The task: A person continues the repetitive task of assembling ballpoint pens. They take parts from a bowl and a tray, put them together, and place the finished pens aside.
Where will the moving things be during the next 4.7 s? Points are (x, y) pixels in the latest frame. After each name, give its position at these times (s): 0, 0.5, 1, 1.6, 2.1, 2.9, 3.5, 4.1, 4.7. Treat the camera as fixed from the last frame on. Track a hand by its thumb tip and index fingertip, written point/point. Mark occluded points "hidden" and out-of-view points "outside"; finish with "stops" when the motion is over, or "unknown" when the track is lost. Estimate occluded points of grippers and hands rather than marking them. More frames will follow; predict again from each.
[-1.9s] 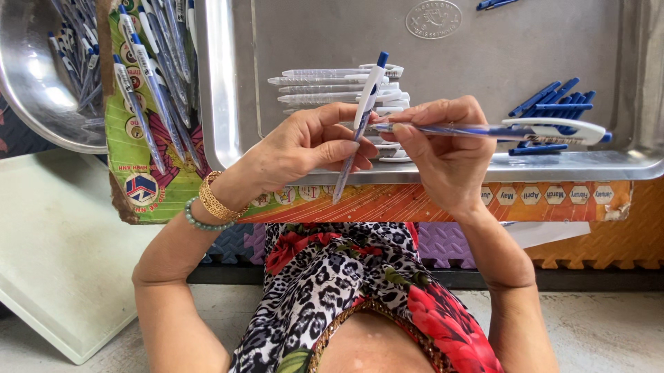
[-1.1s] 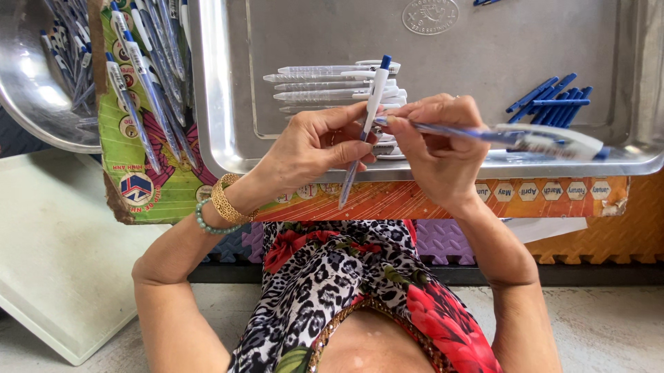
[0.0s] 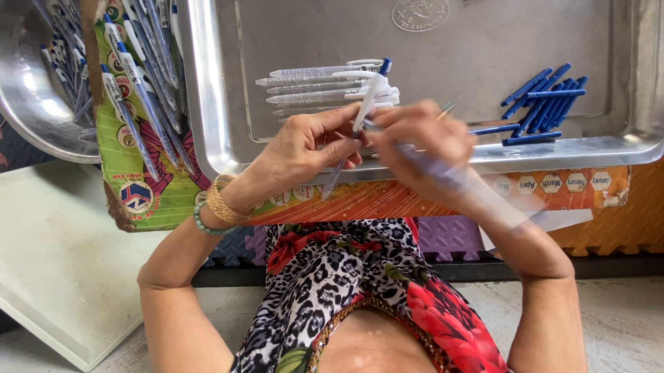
blue and white pen with barcode: (456, 181) (523, 22) (613, 54) (505, 22) (542, 31) (602, 47) (600, 59) (584, 113) (498, 133)
clear pen with white clip: (357, 127) (352, 159) (331, 124) (311, 38) (333, 99) hidden hidden hidden hidden
clear pen with white clip: hidden hidden hidden hidden hidden hidden hidden (234, 71) (360, 130)
blue pen plunger: (385, 67) (438, 82) hidden hidden hidden hidden hidden hidden hidden
thin blue ink refill: hidden hidden hidden (416, 45) (458, 4) outside outside outside hidden
left hand: (359, 144)/(370, 100) (350, 171)/(379, 135) (332, 131)/(346, 108) (277, 5)/(269, 63) (333, 108)/(333, 93) (152, 64)/(137, 39) (162, 18)/(135, 29) (241, 66)/(241, 48) (359, 143)/(382, 111)
right hand: (391, 127)/(394, 133) (479, 39)/(465, 68) (570, 62)/(562, 68) (456, 48)/(447, 47) outside/(525, 18) (557, 44)/(552, 29) (552, 56)/(541, 49) (526, 93)/(505, 119) (398, 126)/(412, 116)

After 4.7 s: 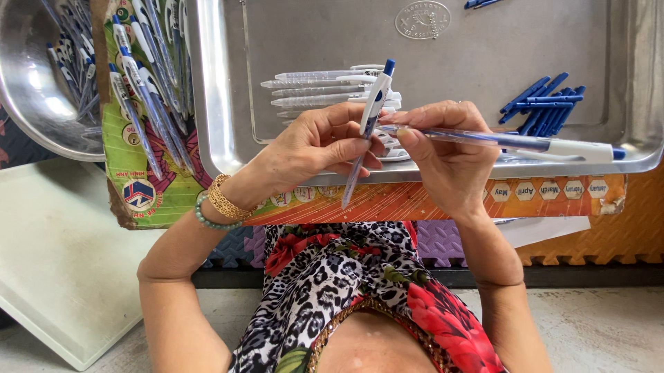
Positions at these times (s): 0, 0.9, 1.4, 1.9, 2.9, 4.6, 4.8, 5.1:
blue and white pen with barcode: (503, 141) (441, 211) (487, 84) (588, 49) hidden (623, 131) (603, 142) (616, 143)
clear pen with white clip: (366, 135) (367, 141) (369, 174) (350, 167) (337, 1) (317, 127) stops
blue pen plunger: (389, 68) (388, 76) (417, 124) (435, 90) (472, 24) stops
left hand: (365, 147)/(388, 117) (376, 156)/(385, 106) (374, 184)/(403, 134) (364, 169)/(394, 111) (361, 51)/(360, 46) (169, 47)/(159, 18) (168, 44)/(153, 19) (173, 44)/(159, 57)
right hand: (404, 131)/(418, 122) (379, 150)/(383, 155) (422, 103)/(420, 118) (577, 61)/(575, 85) (527, 12)/(526, 10) (641, 85)/(597, 72) (627, 96)/(578, 87) (623, 121)/(566, 106)

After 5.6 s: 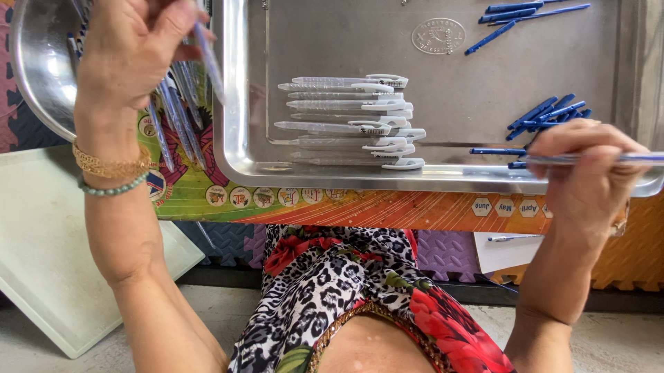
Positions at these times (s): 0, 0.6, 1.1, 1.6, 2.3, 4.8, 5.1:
blue and white pen with barcode: (612, 159) (530, 95) (512, 86) (512, 79) (496, 47) hidden (659, 92)
clear pen with white clip: (205, 50) (362, 100) (378, 106) (380, 110) (380, 134) (367, 59) (354, 110)
blue pen plunger: hidden (383, 22) (397, 34) (398, 38) hidden (549, 70) (549, 70)
left hand: (195, 7)/(198, 22) (361, 109)/(385, 78) (379, 119)/(402, 81) (382, 120)/(401, 77) (382, 140)/(410, 105) (381, 58)/(370, 49) (357, 125)/(364, 106)
right hand: (584, 140)/(548, 155) (416, 101)/(424, 87) (403, 89)/(412, 85) (406, 86)/(419, 87) (438, 65)/(418, 60) unknown

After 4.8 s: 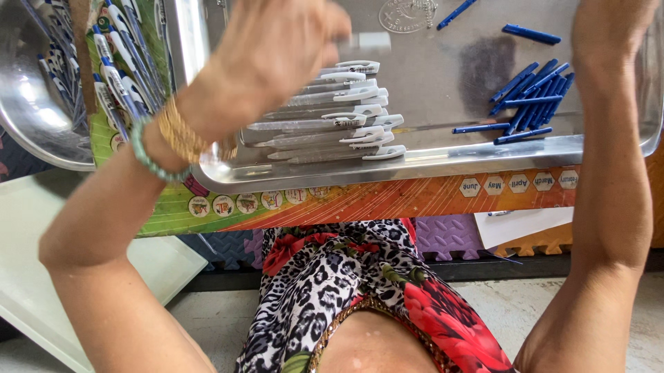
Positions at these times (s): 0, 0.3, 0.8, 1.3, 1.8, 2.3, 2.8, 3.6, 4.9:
blue and white pen with barcode: hidden (647, 44) (570, 128) (566, 130) (543, 137) (476, 117) (474, 110) (532, 58) (440, 23)
clear pen with white clip: (327, 47) (326, 101) hidden hidden hidden hidden hidden hidden hidden
clear pen with white clip: hidden hidden hidden hidden (168, 57) (313, 101) (342, 115) (345, 127) (365, 44)
blue pen plunger: hidden hidden hidden hidden hidden (322, 23) (361, 42) (384, 59) (506, 39)
left hand: (342, 43)/(328, 35) (331, 116)/(335, 96) (173, 74)/(156, 92) (152, 51)/(143, 56) (181, 71)/(174, 60) (310, 125)/(334, 80) (338, 138)/(364, 88) (342, 141)/(370, 102) (341, 25)/(353, 38)

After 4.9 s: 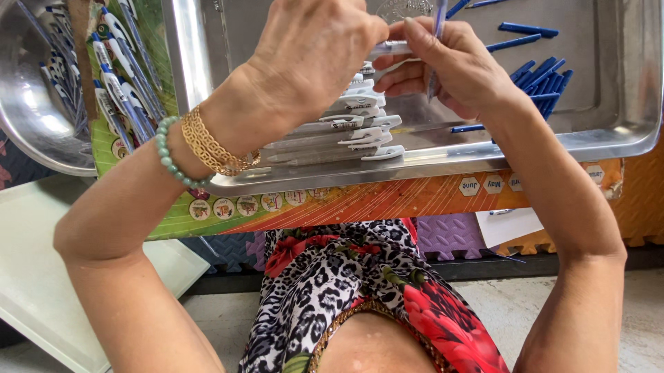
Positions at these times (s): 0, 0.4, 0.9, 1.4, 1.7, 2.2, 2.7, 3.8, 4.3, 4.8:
blue and white pen with barcode: (439, 26) hidden hidden hidden (633, 63) (583, 89) (562, 90) (576, 111) (587, 154) (582, 161)
clear pen with white clip: (363, 49) (341, 28) (314, 4) (379, 29) (332, 79) (313, 64) hidden hidden hidden hidden
pile of clear pen barrels: (330, 122) (330, 122) (330, 122) (330, 122) (330, 122) (330, 122) (320, 107) (277, 111) stops
left hand: (339, 30)/(352, 42) (323, 27)/(331, 28) (318, 29)/(311, 12) (379, 38)/(386, 26) (333, 89)/(337, 76) (339, 97)/(331, 55) (397, 148)/(400, 109) (319, 16)/outside (196, 8)/outside (147, 16)/outside
right hand: (411, 30)/(384, 39) outside/(459, 5) unknown

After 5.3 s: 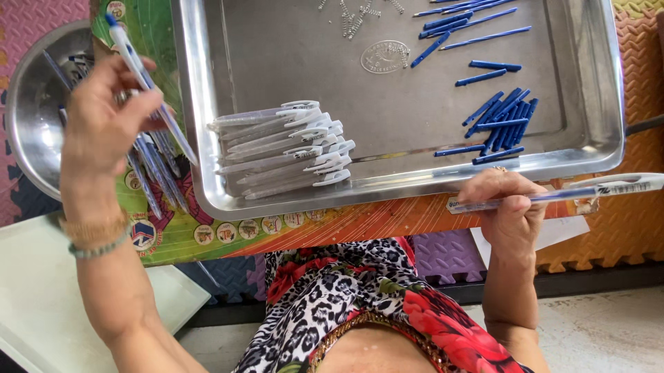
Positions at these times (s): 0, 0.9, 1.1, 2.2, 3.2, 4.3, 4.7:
blue and white pen with barcode: (560, 194) (462, 150) (461, 150) (433, 131) (538, 73) hidden hidden
clear pen with white clip: (151, 89) (358, 157) (357, 159) (354, 210) (346, 182) (291, 118) (273, 96)
blue pen plunger: (111, 20) (370, 105) (368, 106) (390, 159) hidden hidden (550, 114)
thin blue ink refill: hidden hidden hidden hidden (421, 99) (453, 48) (453, 48)
left hand: (158, 93)/(155, 71) (362, 167)/(374, 128) (362, 170)/(372, 129) (361, 209)/(390, 159) (364, 173)/(398, 120) (326, 52)/(329, 77) (293, 98)/(298, 85)
right hand: (519, 206)/(474, 201) (367, 149)/(383, 144) (366, 147)/(382, 144) (386, 141)/(380, 143) (497, 91)/(466, 91) (517, 15)/(491, 34) (567, 15)/(533, 32)

